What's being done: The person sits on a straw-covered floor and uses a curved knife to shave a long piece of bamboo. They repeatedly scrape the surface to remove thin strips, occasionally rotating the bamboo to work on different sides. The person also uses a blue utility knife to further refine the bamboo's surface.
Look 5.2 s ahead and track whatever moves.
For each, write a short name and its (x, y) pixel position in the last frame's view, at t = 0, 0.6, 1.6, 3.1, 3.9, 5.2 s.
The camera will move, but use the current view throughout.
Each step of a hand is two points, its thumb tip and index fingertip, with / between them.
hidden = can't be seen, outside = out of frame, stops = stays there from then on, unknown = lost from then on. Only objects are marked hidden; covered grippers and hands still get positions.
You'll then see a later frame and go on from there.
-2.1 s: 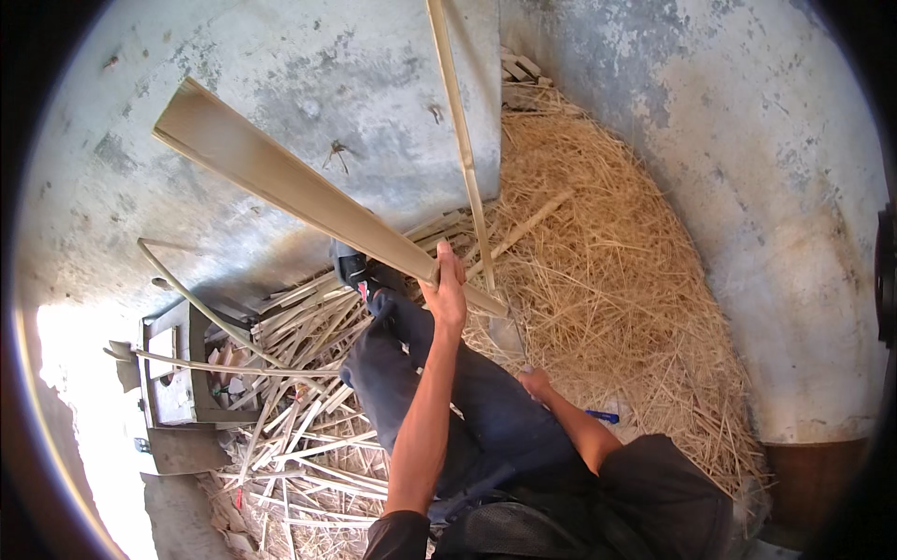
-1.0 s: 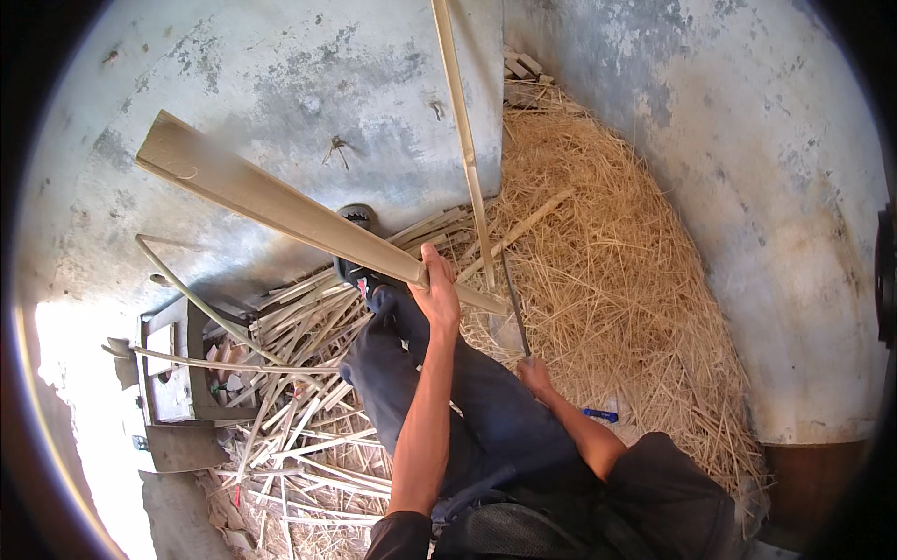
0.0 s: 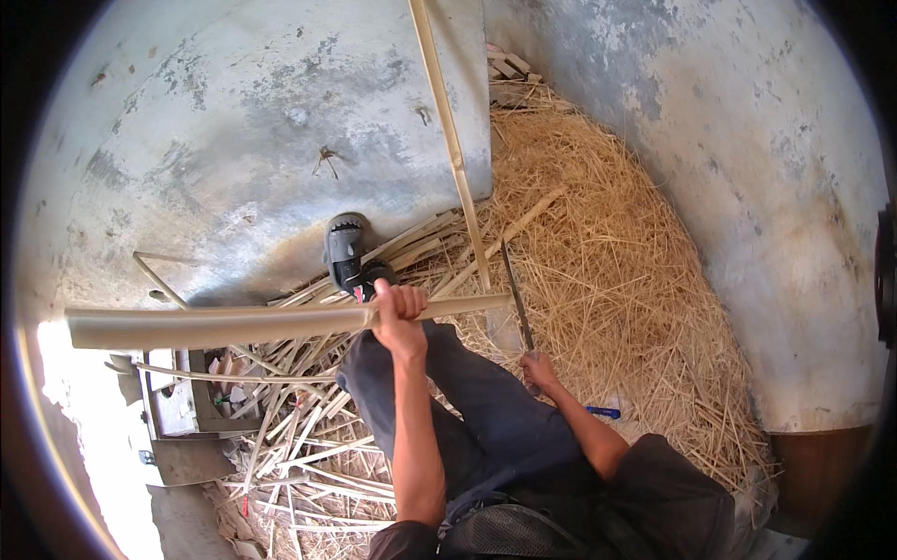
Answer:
wide split bamboo slat: (322, 321) (359, 342) (393, 431) (418, 443) (425, 445) (356, 389)
long curved machete: (519, 304) (525, 303) (515, 326) (528, 308) (521, 341) (516, 324)
left hand: (374, 282)/(392, 313) (419, 308)/(426, 337) (452, 377)/(441, 394) (470, 396)/(452, 414) (480, 397)/(460, 415) (447, 342)/(441, 345)

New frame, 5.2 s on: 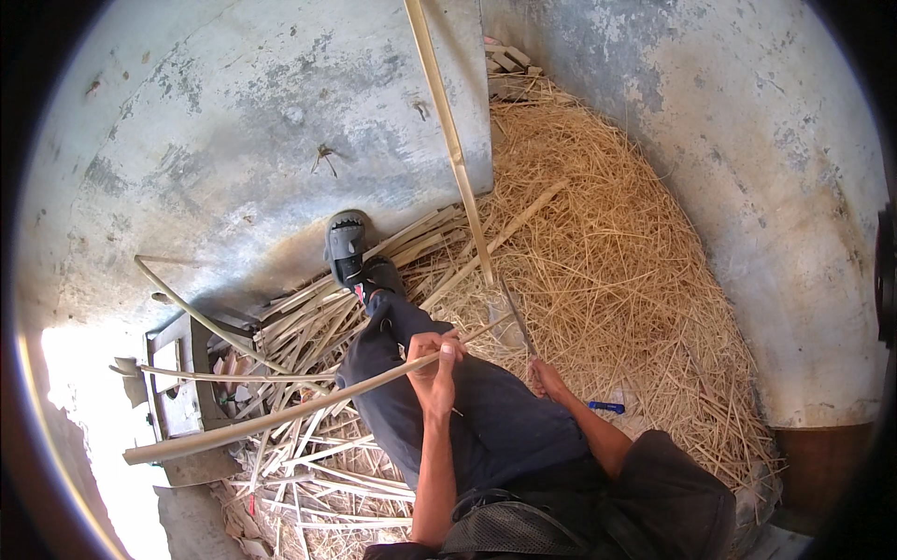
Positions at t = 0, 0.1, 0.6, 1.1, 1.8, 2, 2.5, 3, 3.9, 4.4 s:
wide split bamboo slat: (357, 389) (357, 390) (353, 380) (368, 404) (352, 396) (358, 406) (374, 422) (373, 417) (390, 427) (387, 423)
long curved machete: (519, 319) (521, 311) (529, 316) (522, 318) (516, 320) (522, 303) (528, 295) (528, 307) (525, 329) (526, 334)
left hand: (448, 340)/(442, 343) (448, 341)/(449, 346) (443, 333)/(443, 340) (451, 341)/(453, 360) (448, 333)/(457, 352) (440, 340)/(450, 369) (451, 351)/(448, 384) (457, 347)/(454, 378) (478, 380)/(455, 391) (476, 376)/(454, 387)
right hand: (534, 358)/(533, 375) (536, 351)/(535, 370) (534, 351)/(534, 367) (530, 353)/(532, 370) (530, 361)/(535, 378) (532, 353)/(535, 369) (537, 343)/(539, 358) (537, 352)/(541, 365) (533, 363)/(537, 376) (535, 362)/(541, 378)

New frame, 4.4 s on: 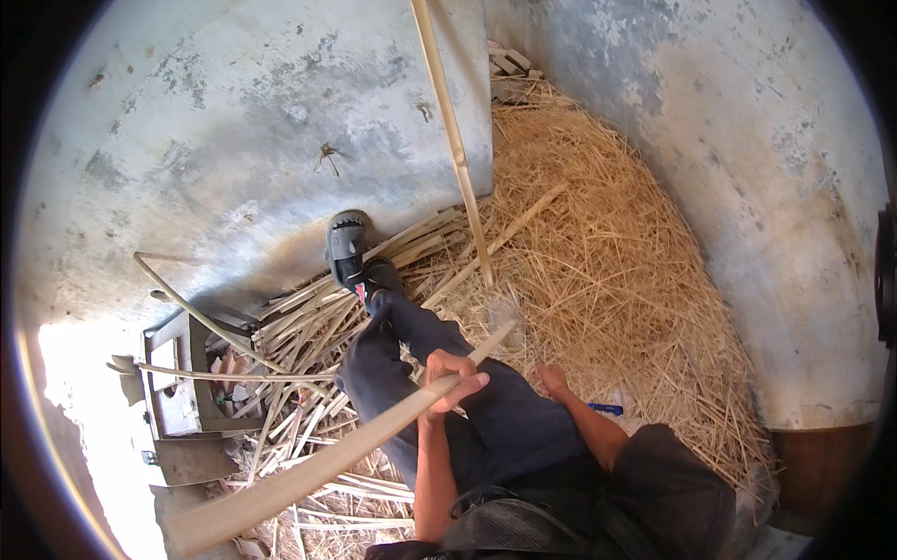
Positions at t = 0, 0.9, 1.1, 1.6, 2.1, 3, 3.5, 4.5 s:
wide split bamboo slat: (388, 423) (389, 416) (367, 392) (433, 390) (437, 399) (444, 399) (328, 389) (384, 416)
long curved machete: (526, 336) (575, 251) (610, 251) (653, 225) (655, 243) (659, 243) (567, 276) (518, 332)
left hand: (477, 375)/(456, 387) (241, 554)/(251, 536) (230, 530)/(254, 530) (250, 477)/(280, 485) (274, 479)/(252, 455) (307, 496)/(277, 423) (302, 402)/(316, 404) (484, 362)/(475, 377)
right hand: (534, 364)/(540, 379) (590, 300)/(597, 310) (596, 298)/(592, 311) (641, 291)/(578, 261) (626, 294)/(590, 259) (626, 286)/(617, 264) (554, 296)/(535, 304) (531, 363)/(533, 382)

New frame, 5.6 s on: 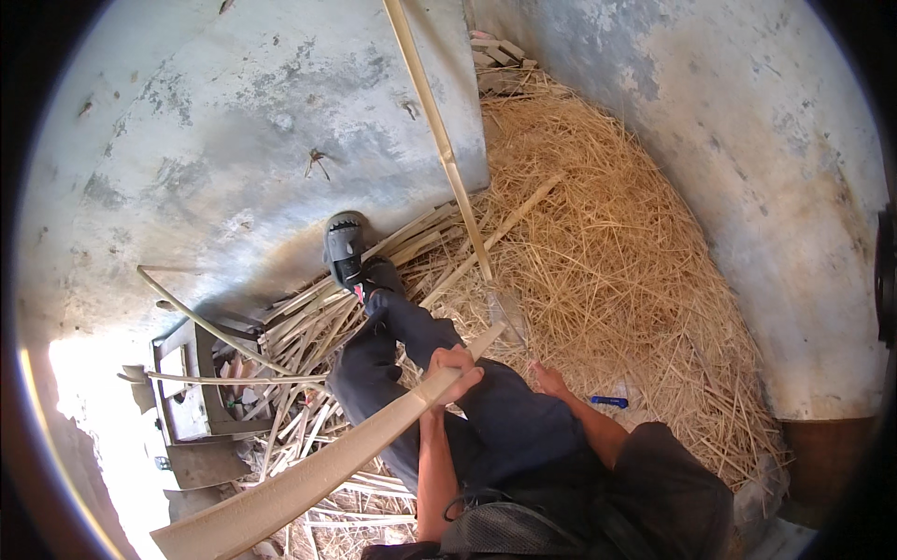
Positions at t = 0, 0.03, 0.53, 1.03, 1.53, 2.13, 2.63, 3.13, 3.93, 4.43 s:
wide split bamboo slat: (378, 428) (379, 428) (375, 422) (366, 422) (366, 418) (367, 421) (364, 413) (366, 410) (353, 419) (370, 402)
long curved machete: (516, 333) (516, 334) (518, 340) (509, 342) (510, 339) (510, 310) (512, 332) (518, 338) (511, 283) (454, 264)
left hand: (480, 370)/(463, 379) (479, 371)/(463, 379) (478, 367)/(462, 375) (470, 370)/(455, 378) (477, 367)/(461, 376) (474, 367)/(458, 376) (473, 365)/(457, 375) (477, 362)/(461, 372) (393, 398)/(378, 407) (294, 467)/(292, 464)
right hand: (531, 359)/(537, 382) (532, 359)/(538, 382) (532, 359)/(541, 380) (531, 361)/(542, 384) (529, 358)/(539, 378) (526, 342)/(531, 363) (530, 356)/(535, 384) (532, 363)/(543, 380) (537, 345)/(550, 350) (536, 329)/(541, 315)

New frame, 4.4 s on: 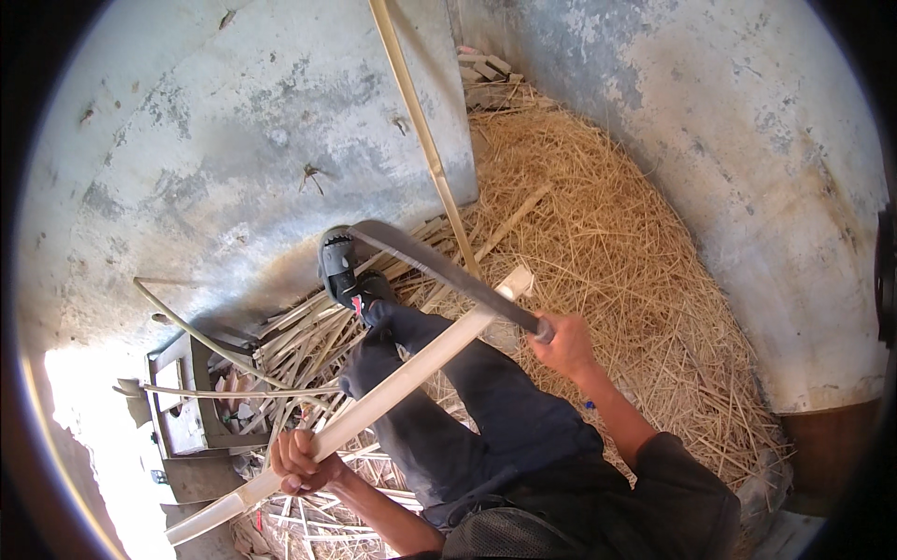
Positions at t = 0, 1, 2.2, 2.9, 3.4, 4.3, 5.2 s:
wide split bamboo slat: (367, 409) (409, 407) (435, 350) (702, 172) (534, 154) (464, 168) (426, 171)
long curved machete: (448, 273) (635, 199) (710, 224) hidden (844, 103) (527, 271) (503, 252)
left hand: (292, 474)/(290, 471) (281, 482)/(290, 482) (302, 363)/(336, 361) (617, 215)/(603, 158) (538, 197)/(535, 179) (465, 115)/(483, 174) (407, 148)/(451, 188)
right hand: (529, 335)/(534, 321) (570, 306)/(553, 272) (679, 279)/(677, 251) unknown

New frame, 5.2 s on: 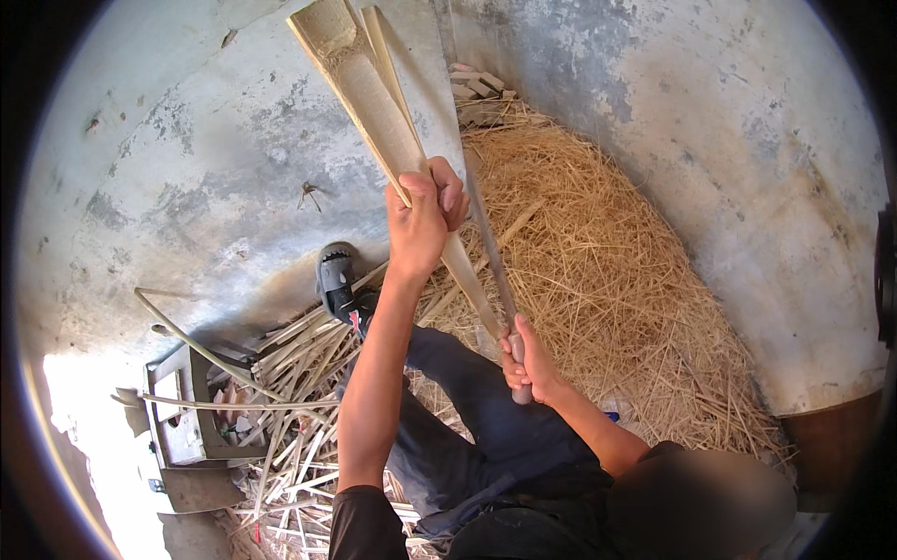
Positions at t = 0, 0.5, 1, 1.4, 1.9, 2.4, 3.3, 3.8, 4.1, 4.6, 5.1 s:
wide split bamboo slat: (418, 189) (406, 194) (401, 188) (417, 185) (417, 190) (347, 214) (293, 313) (302, 273) (330, 249) (363, 224) (367, 218)
long curved machete: (495, 266) (484, 296) (481, 294) (500, 325) (499, 328) (473, 301) (598, 303) (568, 291) (501, 299) (472, 305) (489, 313)
left hand: (400, 168)/(442, 205) (384, 154)/(421, 200) (380, 181)/(424, 211) (380, 167)/(446, 182) (350, 98)/(412, 144) (204, 174)/(312, 170) unknown
right hand: (523, 312)/(510, 348) (509, 333)/(508, 364) (478, 343)/(485, 344) (498, 359)/(505, 362) (505, 354)/(510, 350) (494, 355)/(501, 357) (587, 341)/(590, 349) (582, 333)/(571, 352) (524, 338)/(516, 362) (492, 334)/(490, 365) (502, 332)/(504, 358)

